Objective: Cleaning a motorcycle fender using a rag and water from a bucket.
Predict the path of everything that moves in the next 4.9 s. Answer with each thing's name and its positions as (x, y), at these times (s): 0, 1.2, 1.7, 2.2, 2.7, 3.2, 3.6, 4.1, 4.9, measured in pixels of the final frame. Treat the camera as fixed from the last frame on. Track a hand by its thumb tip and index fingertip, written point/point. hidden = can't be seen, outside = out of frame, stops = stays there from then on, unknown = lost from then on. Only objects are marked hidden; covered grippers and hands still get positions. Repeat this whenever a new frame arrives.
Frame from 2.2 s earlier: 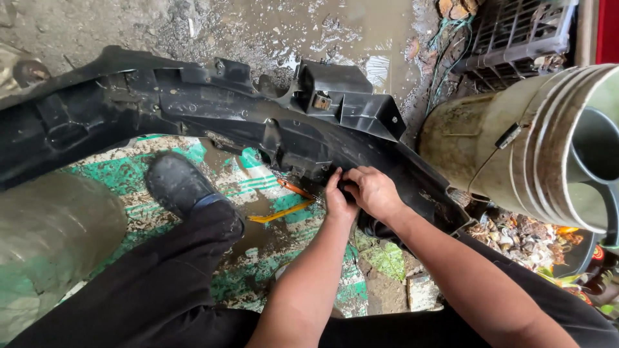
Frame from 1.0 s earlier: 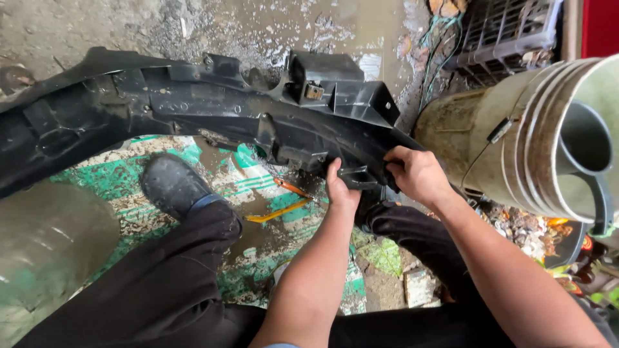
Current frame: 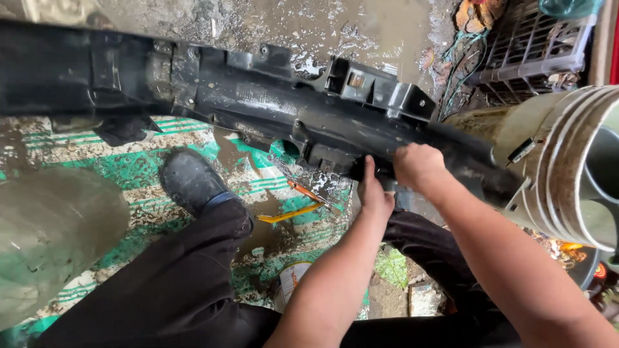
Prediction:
black plastic motorcycle fender: (280, 110) (276, 100) (277, 100) (278, 100) (276, 100) (276, 101) (276, 101) (276, 100) (280, 98)
small dark wet rag: (389, 170) (327, 147) (337, 148) (337, 147) (317, 142) (337, 145) (330, 145) (317, 142) (348, 156)
left hand: (370, 156)/(376, 163) (305, 124)/(310, 133) (304, 126)/(309, 134) (302, 124)/(304, 131) (304, 123)/(305, 130) (302, 125)/(304, 133) (303, 123)/(304, 133) (304, 121)/(305, 132) (299, 122)/(297, 132)
right hand: (404, 164)/(402, 166) (324, 146)/(329, 133) (338, 148)/(348, 136) (341, 147)/(346, 132) (312, 144)/(318, 131) (338, 147)/(342, 134) (331, 148)/(337, 131) (311, 146)/(317, 129) (344, 173)/(341, 145)

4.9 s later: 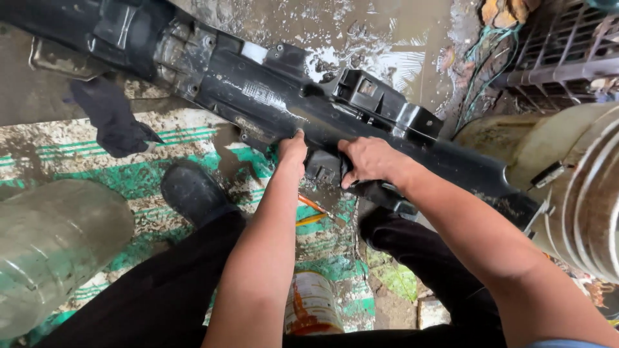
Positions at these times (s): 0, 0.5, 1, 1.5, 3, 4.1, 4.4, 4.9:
small dark wet rag: (348, 168) (365, 164) (363, 155) (361, 158) (349, 163) (358, 161) (351, 172) (339, 171)
right hand: (343, 187)/(342, 155) (347, 153)/(351, 157) (365, 167)/(356, 126) (364, 168)/(351, 147) (336, 173)/(347, 168) (371, 169)/(354, 155) (365, 185)/(355, 182) (345, 189)/(345, 184)

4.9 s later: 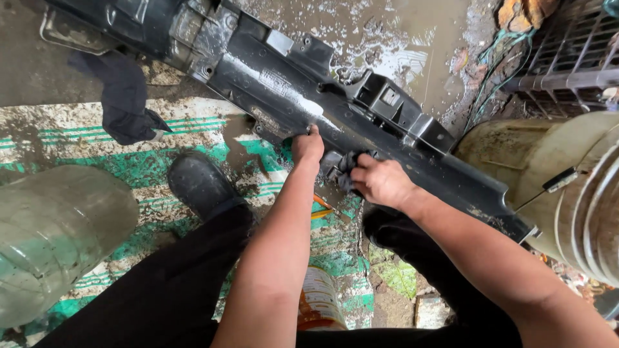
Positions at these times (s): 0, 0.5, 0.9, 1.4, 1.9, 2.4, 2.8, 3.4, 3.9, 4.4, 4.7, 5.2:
small dark wet rag: (349, 168) (392, 163) (379, 161) (380, 164) (416, 150) (358, 129) (400, 148) (400, 145) (390, 143) (429, 158) (474, 171) (462, 155)
left hand: (316, 127)/(311, 138) (310, 127)/(308, 139) (314, 126)/(311, 143) (312, 125)/(309, 139) stops
right hand: (355, 186)/(355, 181) (407, 177)/(393, 170) (386, 203)/(374, 191) (384, 196)/(388, 196) (454, 183)/(436, 166) (381, 147)/(367, 139) (445, 180)/(424, 167) (452, 175)/(428, 164) (411, 167)/(395, 146) (483, 203)/(456, 182) (492, 241)/(496, 184) (489, 220)/(499, 173)

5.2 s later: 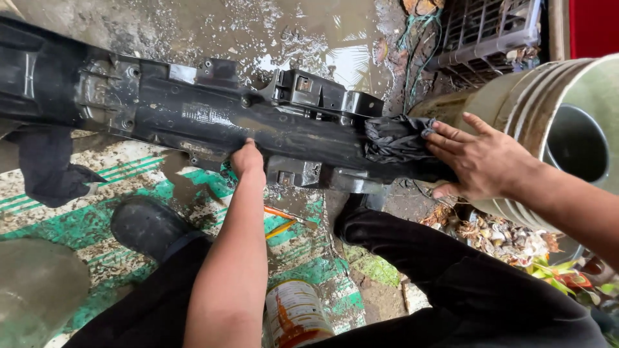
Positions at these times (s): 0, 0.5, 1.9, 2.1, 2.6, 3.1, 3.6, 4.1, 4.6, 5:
small dark wet rag: (397, 139) (373, 163) (409, 166) (415, 164) (339, 131) (313, 115) (318, 109) (328, 91) (250, 81) (52, 162)
left hand: (251, 140)/(253, 151) (251, 138)/(252, 153) (246, 138)/(252, 152) (249, 132)/(253, 153) (219, 152)/(201, 160) (6, 212)/outside (287, 215)/(284, 157) (311, 161)/(300, 133) (236, 147)/(227, 132) (17, 233)/(12, 228)
right hand: (433, 196)/(434, 149) (407, 212)/(387, 188) (457, 213)/(446, 182) (453, 203)/(453, 198) (357, 167)/(358, 163) (335, 151)/(323, 140) (350, 135)/(347, 133) (399, 136)/(395, 132) (372, 138)/(366, 118) (396, 188)/(391, 166)

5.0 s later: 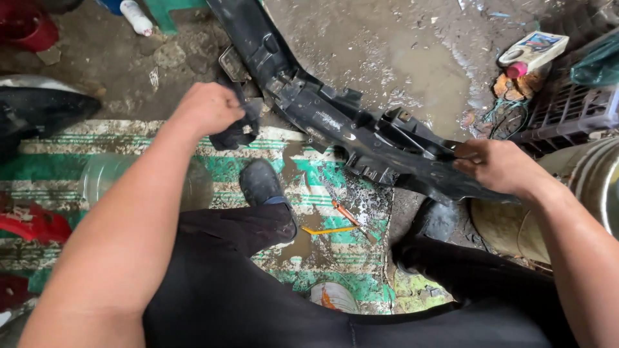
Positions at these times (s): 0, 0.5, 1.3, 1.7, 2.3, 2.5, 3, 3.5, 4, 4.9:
small dark wet rag: (242, 112) (224, 153) stops
black plastic water dipper: outside outside outside outside outside outside (592, 157) (531, 95) (564, 101) outside
left hand: (244, 112)/(238, 113) (254, 112)/(247, 100) (363, 109)/(358, 92) (519, 217)/(531, 167) (512, 186)/(530, 153) (505, 196)/(471, 162) (475, 156)/(469, 150) (410, 131)/(414, 126) (397, 76)/(380, 104) (432, 179)/(421, 171)
right hand: (455, 164)/(454, 156) outside outside outside outside outside outside (558, 155)/(580, 167) unknown

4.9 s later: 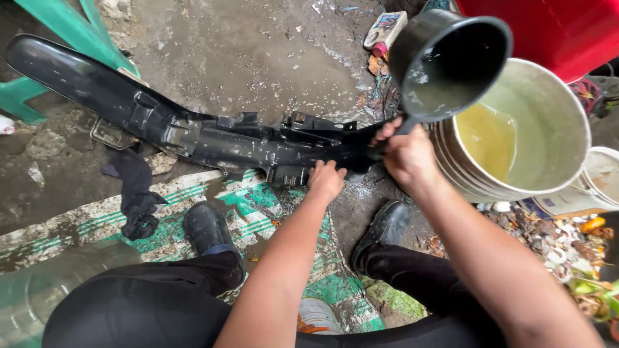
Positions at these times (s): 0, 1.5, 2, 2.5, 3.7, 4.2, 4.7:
black plastic motorcycle fender: (250, 148) (250, 148) (250, 148) (265, 118) outside outside outside
black plastic water dipper: (451, 66) (339, 11) (521, 145) (497, 139) hidden hidden (536, 123)
left hand: (345, 170)/(336, 165) (240, 164)/(247, 162) (290, 198)/(286, 156) (283, 135)/(291, 121) outside outside outside
right hand: (386, 155)/(395, 125) (358, 63)/(371, 56) (516, 156)/(539, 157) (498, 161)/(514, 172) unknown

